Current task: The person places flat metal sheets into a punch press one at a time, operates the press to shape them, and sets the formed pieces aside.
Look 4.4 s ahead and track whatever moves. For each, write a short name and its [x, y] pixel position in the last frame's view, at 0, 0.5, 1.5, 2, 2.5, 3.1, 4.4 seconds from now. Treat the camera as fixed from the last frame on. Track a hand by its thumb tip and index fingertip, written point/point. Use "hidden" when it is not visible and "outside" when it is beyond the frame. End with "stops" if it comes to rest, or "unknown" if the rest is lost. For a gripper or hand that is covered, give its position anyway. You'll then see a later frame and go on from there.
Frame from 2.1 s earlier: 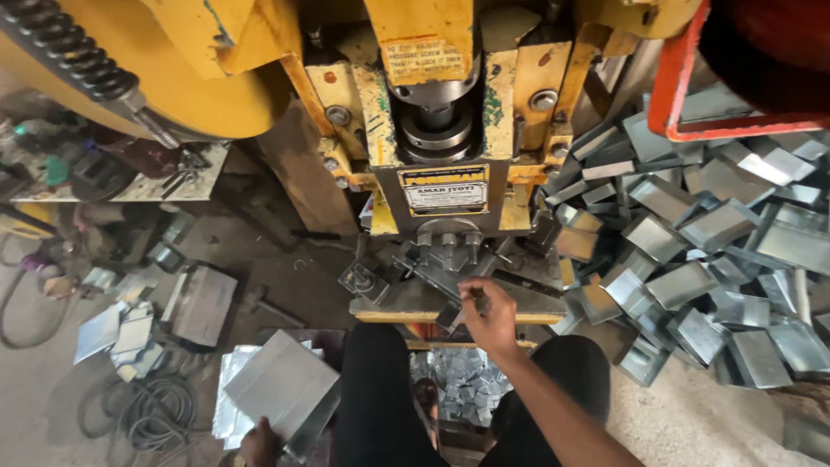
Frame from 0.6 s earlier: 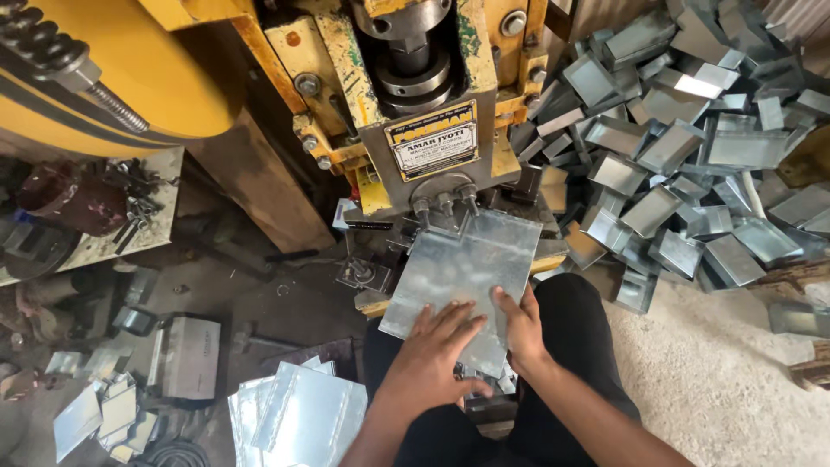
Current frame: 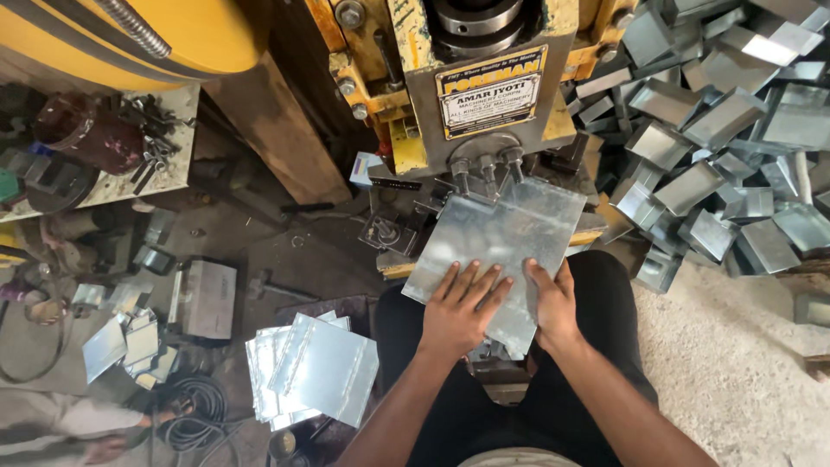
flat galvanized metal sheet: [495, 259] [495, 253] [488, 308] [489, 259] [494, 258] [533, 285] [504, 248]
left hand: [488, 304]/[507, 278] [487, 299]/[505, 276] [462, 351]/[447, 327] [466, 285]/[443, 265] [466, 278]/[440, 262] [404, 341]/[405, 300] [469, 291]/[492, 264]
right hand: [530, 262]/[533, 246] [530, 261]/[532, 246] [523, 329]/[520, 311] [538, 265]/[527, 252] [584, 272]/[620, 246] [552, 321]/[554, 297] [529, 258]/[528, 250]

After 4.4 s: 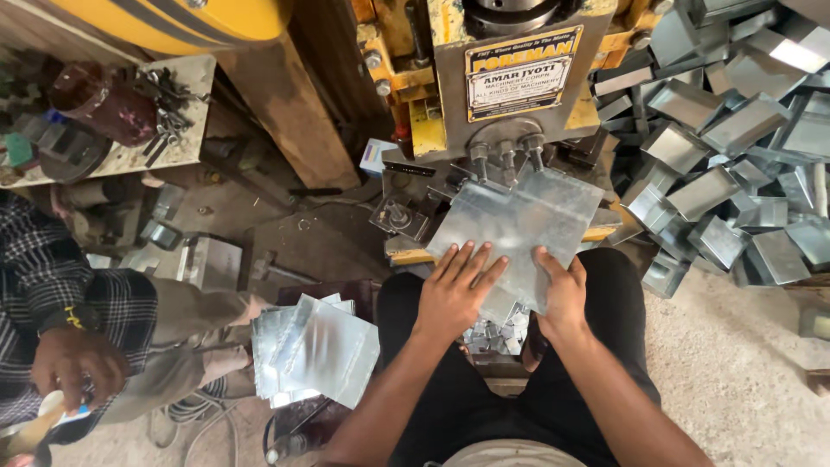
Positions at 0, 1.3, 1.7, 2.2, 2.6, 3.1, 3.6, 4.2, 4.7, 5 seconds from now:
flat galvanized metal sheet: [516, 240] [478, 268] [499, 282] [506, 234] [507, 234] [499, 238] [509, 236] [787, 286] outside [680, 363]
flat galvanized metal sheet: [329, 349] [329, 349] [329, 349] [329, 349] [329, 349] [329, 349] [329, 349] [318, 342] [295, 330] [277, 310]
left hand: [479, 281]/[503, 254] [465, 325]/[459, 306] [486, 332]/[479, 311] [491, 270]/[485, 261] [493, 270]/[484, 260] [480, 275]/[465, 257] [440, 284]/[444, 269] [327, 364]/[305, 375] [303, 336]/[286, 341] [312, 348]/[296, 347]
right hand: [540, 251]/[539, 244] [521, 277]/[526, 260] [544, 292]/[548, 272] [546, 242]/[549, 224] [546, 243]/[549, 227] [538, 244]/[535, 234] [548, 252]/[548, 239] [820, 342]/outside outside [744, 368]/[735, 362]

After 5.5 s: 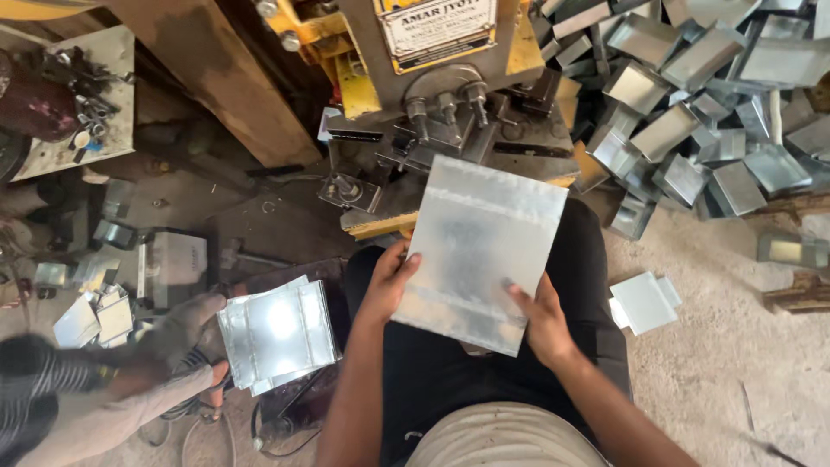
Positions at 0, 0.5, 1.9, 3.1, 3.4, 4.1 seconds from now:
flat galvanized metal sheet: [480, 253] [461, 210] [458, 213] [448, 219] [490, 241] [472, 192]
left hand: [419, 256]/[423, 242] [463, 303]/[457, 254] [440, 245]/[430, 226] [438, 249]/[420, 230] [402, 382]/[457, 329] [458, 256]/[475, 224]
right hand: [519, 282]/[513, 259] [499, 217]/[500, 198] [503, 213]/[501, 199] [530, 218]/[554, 188] [512, 275]/[520, 254] [502, 205]/[505, 190]

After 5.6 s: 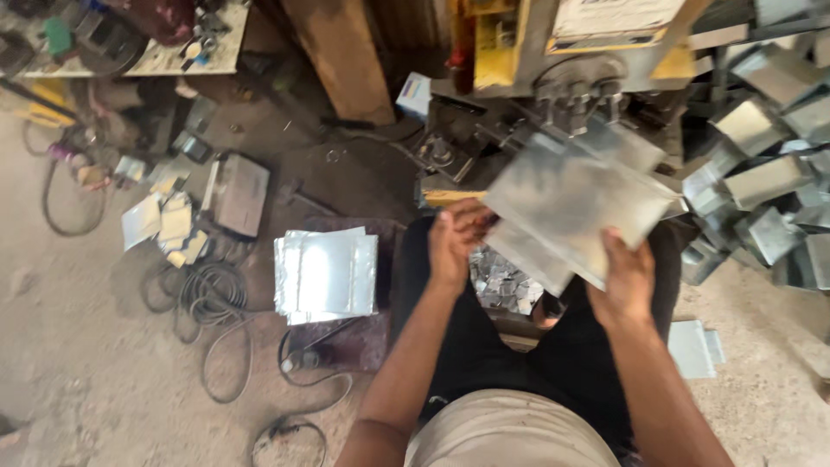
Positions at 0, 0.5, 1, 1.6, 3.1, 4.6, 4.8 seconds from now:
flat galvanized metal sheet: [581, 201] outside [711, 341] stops
flat galvanized metal sheet: [328, 272] [328, 272] [343, 261] [523, 246] [527, 250] [557, 233] [559, 191]
left hand: [447, 217]/[460, 206] [375, 247]/[366, 229] [323, 269]/[310, 256] [431, 262]/[416, 249] [497, 285]/[487, 261] [480, 346]/[513, 336] [548, 339]/[549, 284]
right hand: [608, 233]/[610, 215] outside [741, 414]/[728, 406] [617, 305]/[588, 274] [570, 284]/[574, 260] [588, 257]/[591, 243] [600, 205]/[595, 195]

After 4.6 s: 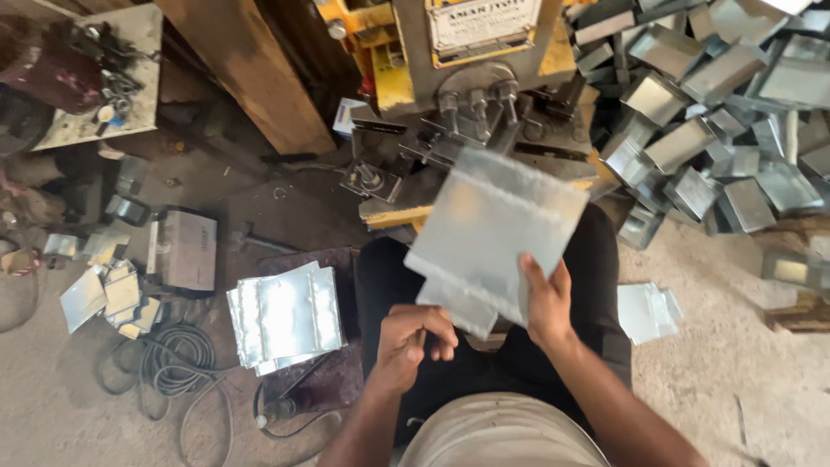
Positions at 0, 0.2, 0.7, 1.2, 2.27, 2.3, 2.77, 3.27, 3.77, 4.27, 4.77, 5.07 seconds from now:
flat galvanized metal sheet: [495, 240] [493, 203] [493, 204] [482, 255] [486, 203] [486, 203] [621, 221] [762, 273] [658, 318] stops
flat galvanized metal sheet: [287, 317] [287, 317] [287, 317] [287, 317] [287, 317] [287, 317] [287, 317] [315, 300] [292, 314] [498, 238] [523, 195] [519, 203]
left hand: [419, 355]/[456, 341] [489, 338]/[483, 288] [467, 252]/[496, 226] [441, 306]/[444, 290] [464, 235]/[448, 219] [457, 234]/[446, 218] [340, 266]/[308, 258] [334, 285]/[327, 273] [206, 356]/[191, 358] [381, 284]/[375, 272] [476, 308]/[481, 261] [469, 255]/[494, 225]
right hand: [523, 258]/[525, 244] [524, 209]/[521, 201] [534, 202]/[524, 193] [531, 278]/[536, 261] [521, 207]/[530, 187] [522, 207]/[529, 187] [663, 256]/[671, 234] [772, 301]/[776, 293] [721, 305]/[737, 295] [509, 307]/[488, 287] [515, 242]/[512, 227] [527, 246]/[513, 231]

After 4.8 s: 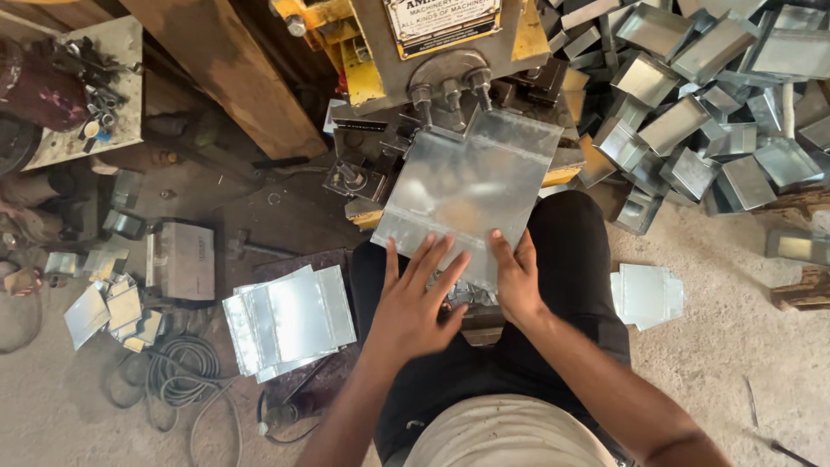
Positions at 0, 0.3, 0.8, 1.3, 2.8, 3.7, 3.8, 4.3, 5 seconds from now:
flat galvanized metal sheet: [469, 197] [470, 206] [468, 268] [449, 220] [460, 198] [447, 252] [454, 255] [449, 201] [559, 218]
left hand: [456, 306]/[457, 259] [448, 252]/[471, 220] [454, 312]/[447, 291] [449, 240]/[423, 220] [467, 298]/[477, 240] [426, 311]/[432, 295] [440, 307]/[446, 294] [441, 242]/[429, 231] [338, 268]/[303, 261]
right hand: [496, 235]/[494, 220] [508, 239]/[494, 224] [514, 273]/[513, 252] [522, 204]/[508, 196] [501, 203]/[519, 179] [498, 288]/[493, 274] [507, 282]/[503, 262] [508, 212]/[506, 200] [619, 244]/[617, 229]

